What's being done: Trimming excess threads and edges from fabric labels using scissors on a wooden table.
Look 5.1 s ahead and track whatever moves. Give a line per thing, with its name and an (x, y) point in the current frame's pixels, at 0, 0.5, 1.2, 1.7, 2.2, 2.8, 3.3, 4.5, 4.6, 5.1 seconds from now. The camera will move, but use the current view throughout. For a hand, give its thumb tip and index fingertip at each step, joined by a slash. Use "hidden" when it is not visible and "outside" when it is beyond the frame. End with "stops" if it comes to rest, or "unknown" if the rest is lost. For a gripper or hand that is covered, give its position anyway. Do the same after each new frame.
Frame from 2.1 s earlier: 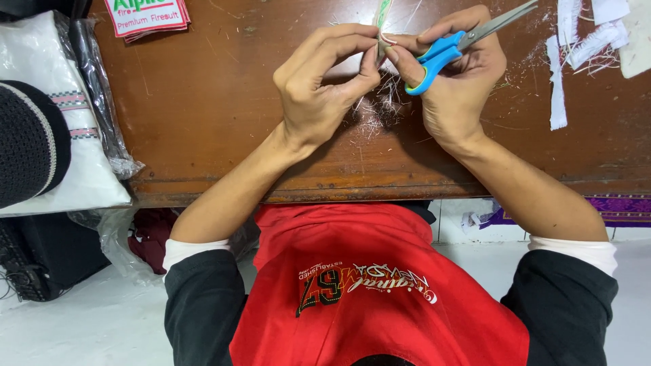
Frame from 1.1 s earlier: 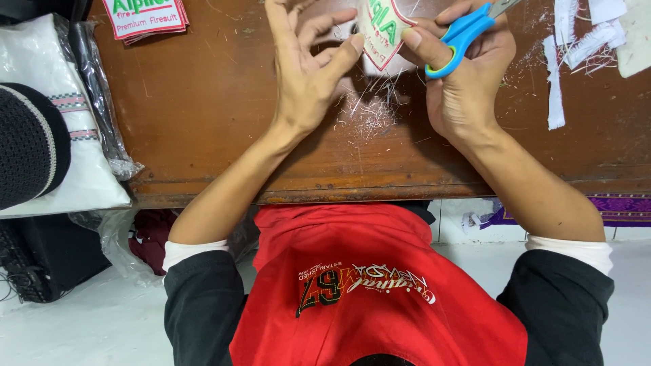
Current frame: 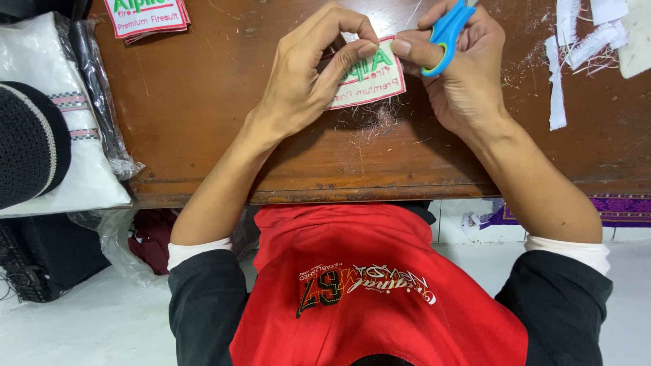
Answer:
blue-handled scissors: (461, 10) (459, 12) (419, 62) (414, 74) (416, 71) (431, 33) (453, 45) (457, 39) (451, 35) (472, 32)
red-bordered Alpha fabric label: (364, 74) (362, 75) (349, 82) (345, 88) (343, 87) (376, 84) (395, 103) (396, 105) (396, 103) (406, 103)
left hand: (370, 42)/(369, 45) (373, 48)/(373, 48) (363, 39)/(368, 47) (365, 49)/(368, 52) (362, 44)/(365, 53) (356, 27)/(356, 33) (376, 47)/(380, 37) (385, 56)/(394, 47) (400, 100)/(404, 65) (382, 62)/(386, 12)
right hand: (395, 42)/(424, 23) (393, 40)/(421, 24) (420, 84)/(436, 64) (432, 87)/(430, 68) (444, 72)/(433, 66) (399, 82)/(414, 55) (425, 100)/(443, 61) (426, 84)/(444, 57) (423, 82)/(437, 54) (440, 88)/(453, 58)

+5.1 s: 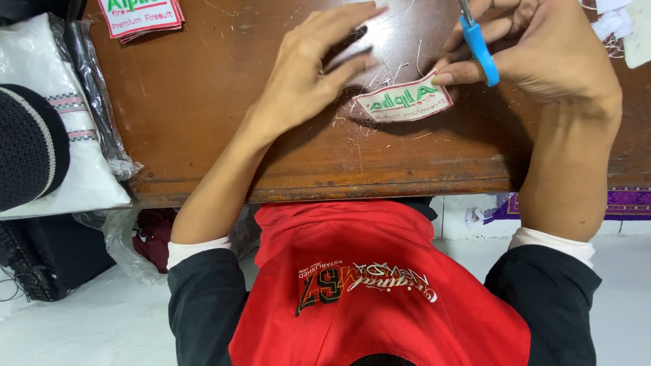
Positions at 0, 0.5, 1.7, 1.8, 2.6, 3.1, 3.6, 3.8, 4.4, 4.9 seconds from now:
blue-handled scissors: (470, 25) (445, 21) (431, 18) (431, 17) (436, 12) (427, 21) (435, 13) (434, 15) (437, 13) (446, 8)
red-bordered Alpha fabric label: (404, 100) (385, 96) (362, 62) stops
left hand: (378, 58)/(382, 6) (378, 65)/(380, 36) (372, 44)/(367, 37) (372, 41)/(368, 38) (370, 43)/(365, 36) (373, 44)/(371, 38) (369, 46)/(364, 40) (374, 47)/(365, 33) (369, 44)/(361, 38) (364, 44)/(360, 33)
right hand: (438, 84)/(451, 52) (417, 72)/(430, 45) (382, 51)/(420, 31) (381, 51)/(418, 33) (381, 46)/(415, 26) (378, 48)/(410, 34) (381, 44)/(418, 32) (382, 44)/(418, 30) (379, 46)/(418, 37) (387, 38)/(418, 28)

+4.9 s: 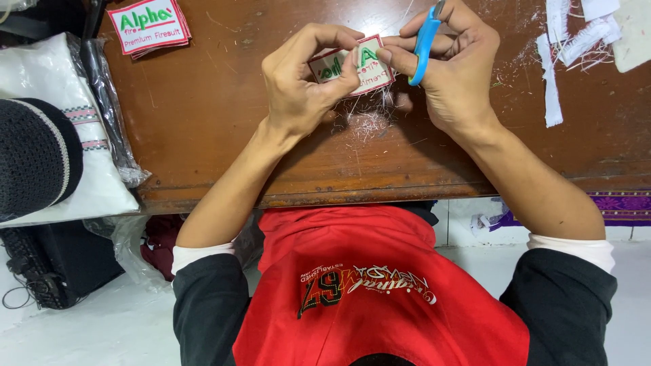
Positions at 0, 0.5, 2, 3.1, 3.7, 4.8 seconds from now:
blue-handled scissors: (432, 19) (448, 13) (432, 18) (434, 19) (436, 19) (444, 18)
red-bordered Alpha fabric label: (353, 68) (356, 63) (363, 56) (365, 59) (366, 57) (365, 52)
left hand: (356, 54)/(352, 44) (364, 55)/(355, 29) (360, 48)/(356, 45) (365, 57)/(364, 51) (363, 56)/(363, 48) (363, 49)/(363, 42)
right hand: (378, 48)/(407, 38) (387, 41)/(416, 23) (379, 53)/(405, 34) (378, 54)/(403, 38) (379, 52)/(406, 36) (383, 47)/(414, 33)

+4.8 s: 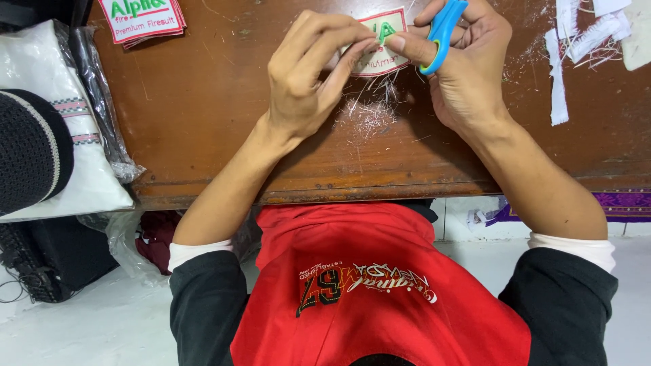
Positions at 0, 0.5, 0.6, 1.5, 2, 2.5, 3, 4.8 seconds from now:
blue-handled scissors: (454, 10) (458, 7) (458, 6) (454, 6) (413, 41) (408, 41) (405, 43) (482, 8)
red-bordered Alpha fabric label: (370, 45) (375, 36) (375, 37) (366, 43) (353, 37) (348, 40) (347, 44) (390, 13)
left hand: (369, 42)/(370, 34) (332, 37)/(343, 27) (352, 43)/outside (358, 30)/(358, 38) (341, 18)/(339, 32) (343, 23)/(341, 35) (347, 24)/(343, 36) (388, 70)/(356, 14)
right hand: (389, 40)/(421, 26) (400, 28)/(426, 17) (401, 27)/(428, 16) (397, 29)/(422, 18) (437, 50)/(430, 32) (434, 45)/(425, 33) (452, 48)/(439, 37) (423, 17)/(460, 11)

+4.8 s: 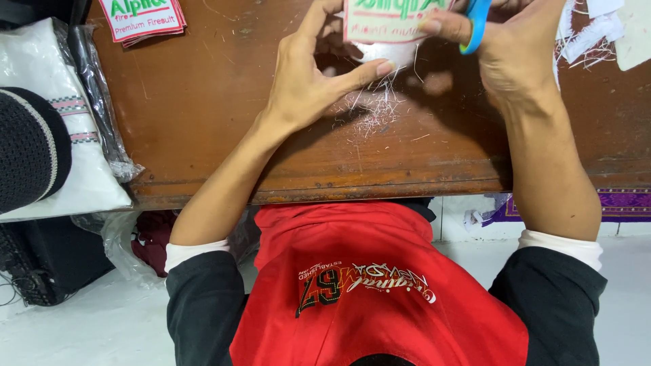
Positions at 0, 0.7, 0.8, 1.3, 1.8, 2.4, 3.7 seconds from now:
blue-handled scissors: (479, 10) (469, 6) (470, 6) outside outside outside (426, 38)
red-bordered Alpha fabric label: (390, 14) (380, 17) (381, 14) (372, 2) (393, 7) (341, 7) (334, 49)
left hand: (388, 70)/(356, 15) (357, 40)/(359, 5) (361, 46)/(358, 7) (338, 23)/(344, 5) (313, 14)/outside (323, 10)/outside (303, 35)/(303, 73)
right hand: (422, 19)/(458, 13) (418, 11)/(439, 4) (418, 12)/outside outside (418, 5)/outside outside (399, 74)/(414, 53)

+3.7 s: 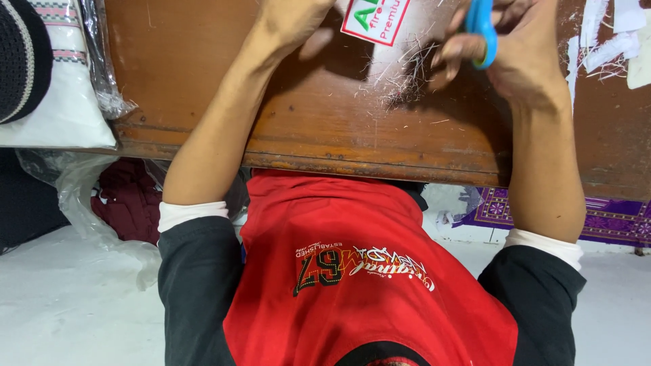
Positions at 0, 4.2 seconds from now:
blue-handled scissors: (480, 15) (415, 55)
red-bordered Alpha fabric label: (378, 10) (372, 23)
left hand: outside/(340, 30) (275, 21)/(272, 32)
right hand: (444, 49)/(462, 29) (404, 99)/(410, 78)

